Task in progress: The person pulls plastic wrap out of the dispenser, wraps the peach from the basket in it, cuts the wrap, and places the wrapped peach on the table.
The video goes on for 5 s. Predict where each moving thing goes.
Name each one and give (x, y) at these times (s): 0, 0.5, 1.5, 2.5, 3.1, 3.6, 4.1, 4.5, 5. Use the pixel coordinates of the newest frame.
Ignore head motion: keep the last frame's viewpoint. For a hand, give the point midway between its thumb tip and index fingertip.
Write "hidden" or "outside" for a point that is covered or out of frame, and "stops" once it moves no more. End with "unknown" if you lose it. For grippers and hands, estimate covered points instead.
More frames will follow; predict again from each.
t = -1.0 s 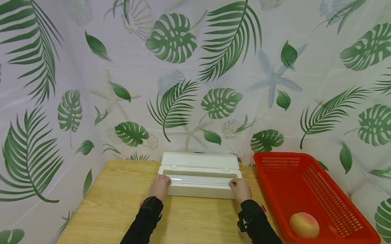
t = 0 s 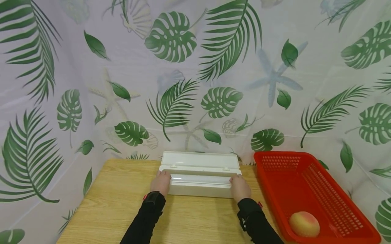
clear plastic wrap sheet: (200, 180) (201, 177) (201, 173) (201, 172) (201, 170) (202, 167) (202, 164) stops
left hand: (177, 173) (176, 171) (176, 165) (178, 169) (174, 165) (173, 160) (172, 153) (171, 150) (171, 148)
right hand: (233, 176) (235, 174) (237, 169) (233, 169) (240, 164) (242, 160) (243, 154) (244, 150) (246, 147)

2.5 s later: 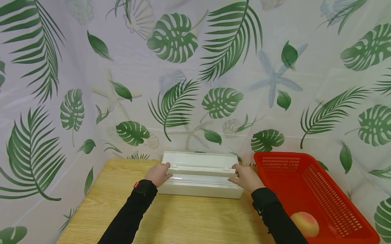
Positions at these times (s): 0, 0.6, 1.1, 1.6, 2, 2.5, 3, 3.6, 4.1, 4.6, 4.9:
clear plastic wrap sheet: (201, 171) (201, 169) (202, 167) (203, 163) (203, 162) stops
left hand: (179, 168) (174, 164) (173, 159) (172, 153) (172, 150) (171, 148) (172, 144) (170, 141) stops
right hand: (234, 169) (240, 164) (242, 160) (243, 154) (244, 151) (246, 148) (247, 144) (248, 142) (251, 140) (255, 142) (257, 142)

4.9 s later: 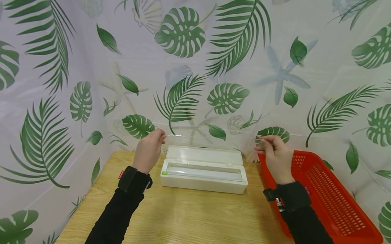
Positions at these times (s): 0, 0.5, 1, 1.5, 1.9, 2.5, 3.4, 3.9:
clear plastic wrap sheet: (208, 155) (208, 155) (209, 156) (210, 157) (211, 162) (212, 174) (210, 185) (205, 203)
left hand: (174, 135) (174, 136) (174, 137) (174, 141) (174, 153) (168, 171) (159, 188) (158, 208)
right hand: (261, 138) (264, 137) (268, 137) (272, 136) (276, 143) (280, 162) (275, 179) (266, 202)

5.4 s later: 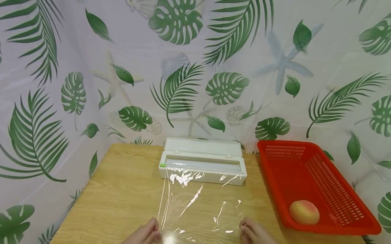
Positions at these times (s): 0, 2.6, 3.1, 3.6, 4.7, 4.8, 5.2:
clear plastic wrap sheet: (201, 204) (198, 212) stops
left hand: (167, 223) outside outside outside outside (158, 243) (161, 228)
right hand: (243, 220) outside outside outside unknown

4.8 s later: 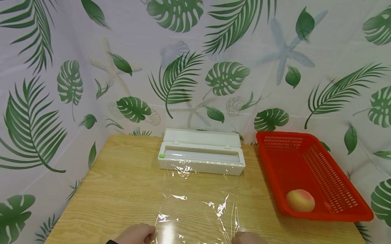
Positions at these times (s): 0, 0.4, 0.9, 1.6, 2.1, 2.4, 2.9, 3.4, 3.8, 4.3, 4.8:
left hand: (159, 232) (162, 217) (168, 206) (170, 203) (170, 204) stops
right hand: (237, 240) (240, 221) (244, 203) (267, 184) (287, 185) (295, 185) (299, 182) (294, 188) (293, 193) stops

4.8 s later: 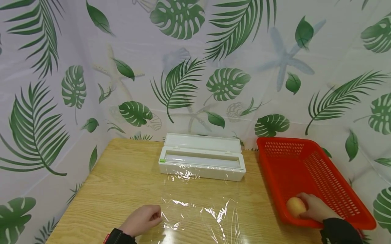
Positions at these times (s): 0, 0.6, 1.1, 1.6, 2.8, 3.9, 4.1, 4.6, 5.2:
yellow-pink peach: (298, 207) (301, 199) (303, 192) (266, 187) (197, 225) stops
left hand: (170, 211) (171, 212) (172, 213) (173, 213) (174, 218) (178, 224) (176, 229) (170, 239) (169, 243)
right hand: (294, 200) (297, 192) (300, 184) (266, 180) (203, 217) (200, 216) (207, 221) outside outside

